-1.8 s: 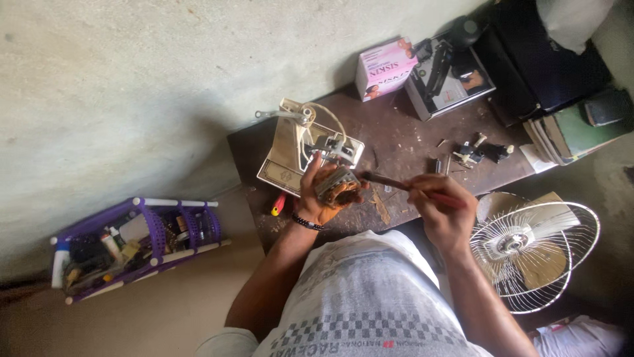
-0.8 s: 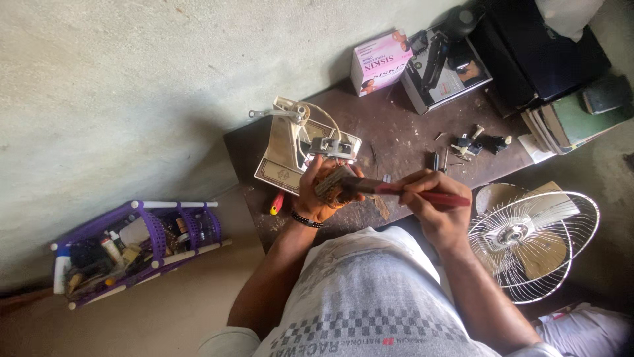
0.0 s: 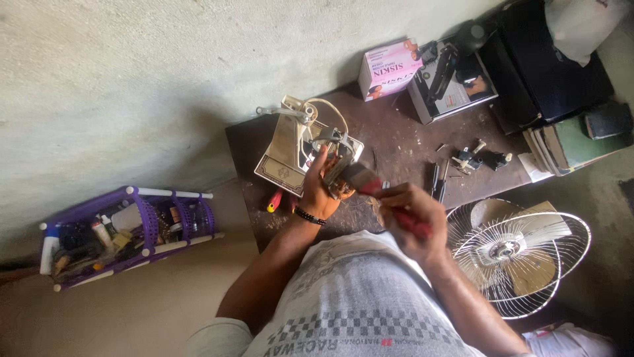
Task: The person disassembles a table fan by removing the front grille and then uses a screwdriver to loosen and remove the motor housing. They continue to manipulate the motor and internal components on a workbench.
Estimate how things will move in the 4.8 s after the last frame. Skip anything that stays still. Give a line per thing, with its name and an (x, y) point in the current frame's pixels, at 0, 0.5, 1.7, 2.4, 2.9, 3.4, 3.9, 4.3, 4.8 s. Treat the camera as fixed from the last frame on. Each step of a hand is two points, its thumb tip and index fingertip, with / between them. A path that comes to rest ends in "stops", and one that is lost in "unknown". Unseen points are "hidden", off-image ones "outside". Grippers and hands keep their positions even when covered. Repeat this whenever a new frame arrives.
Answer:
red-handled paintbrush: (386, 200) (364, 208) (402, 201) (388, 213) (394, 209) (398, 202) (447, 169) (388, 207) (386, 201)
motor stator with copper windings: (340, 178) (341, 164) (338, 170) (341, 175) (339, 180) (333, 183) (342, 186) (354, 173) (357, 165)
grey metal motor housing: (336, 145) (326, 140) (324, 142) (323, 149) (331, 146) (332, 145) (332, 149) (341, 138) (364, 137)
left hand: (320, 146)/(342, 153) (323, 144)/(341, 152) (317, 151)/(344, 153) (318, 154)/(348, 158) (321, 155)/(350, 154) (318, 157)/(351, 153) (330, 163)/(355, 156) (350, 156)/(346, 146) (347, 162)/(343, 133)
right hand: (384, 210)/(382, 209) (372, 225)/(365, 227) (407, 214)/(400, 209) (388, 227)/(387, 225) (399, 226)/(395, 218) (399, 216)/(397, 211) (450, 178)/(449, 178) (368, 197)/(369, 181) (373, 183)/(363, 182)

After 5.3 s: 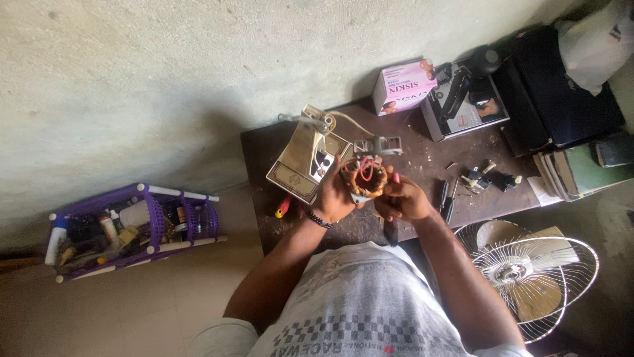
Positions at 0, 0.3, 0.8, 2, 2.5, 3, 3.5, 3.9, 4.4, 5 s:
red-handled paintbrush: (392, 210) (396, 210) (426, 201) (385, 207) (386, 199) (393, 179) (402, 173) (396, 179) (376, 204) (395, 211)
motor stator with copper windings: (366, 178) (353, 178) (357, 168) (354, 173) (350, 170) (351, 173) (354, 174) (350, 177) stops
grey metal motor housing: (377, 147) (364, 151) (365, 138) (369, 150) (369, 153) (371, 156) (368, 155) (368, 160) (373, 157) (366, 153)
left hand: (333, 156)/(372, 161) (327, 153)/(369, 161) (326, 146)/(359, 149) (329, 155)/(353, 170) (329, 158)/(348, 161) (333, 162)/(349, 163) (343, 166)/(352, 162) (334, 165)/(347, 160) (337, 167)/(336, 155) (325, 157)/(353, 159)
right hand: (390, 190)/(379, 196) (377, 189)/(370, 190) (447, 178)/(429, 191) (387, 222)/(381, 203) (396, 200)/(384, 193) (401, 178)/(392, 170) (410, 162)/(401, 167) (404, 171)/(394, 176) (379, 210)/(375, 203) (406, 214)/(397, 212)

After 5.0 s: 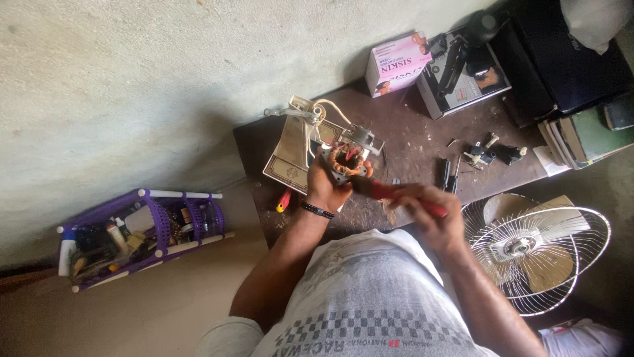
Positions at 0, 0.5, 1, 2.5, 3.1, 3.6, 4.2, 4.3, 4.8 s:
red-handled paintbrush: (396, 196) (402, 201) (425, 182) (399, 173) (393, 173) (404, 174) (402, 165) (403, 163) (385, 178)
motor stator with copper windings: (347, 164) (347, 166) (351, 171) (353, 174) (355, 176) (354, 166) (346, 152) (345, 150) (341, 173)
grey metal motor housing: (363, 139) (364, 142) (373, 148) (370, 150) (366, 152) (376, 150) (377, 134) (375, 140) (350, 158)
left hand: (321, 146)/(349, 146) (327, 147)/(359, 151) (323, 143)/(359, 148) (334, 147)/(356, 146) (338, 151)/(362, 139) (341, 157)/(353, 140) (359, 170)/(345, 129) (355, 166)/(345, 126) (329, 168)/(346, 142)
right hand: (408, 198)/(399, 197) (421, 198)/(411, 201) (422, 150)/(409, 144) (366, 167)/(382, 136) (364, 173)/(378, 141) (379, 159)/(380, 149) (377, 157)/(379, 142) (371, 168)/(377, 137) (355, 193)/(369, 149)

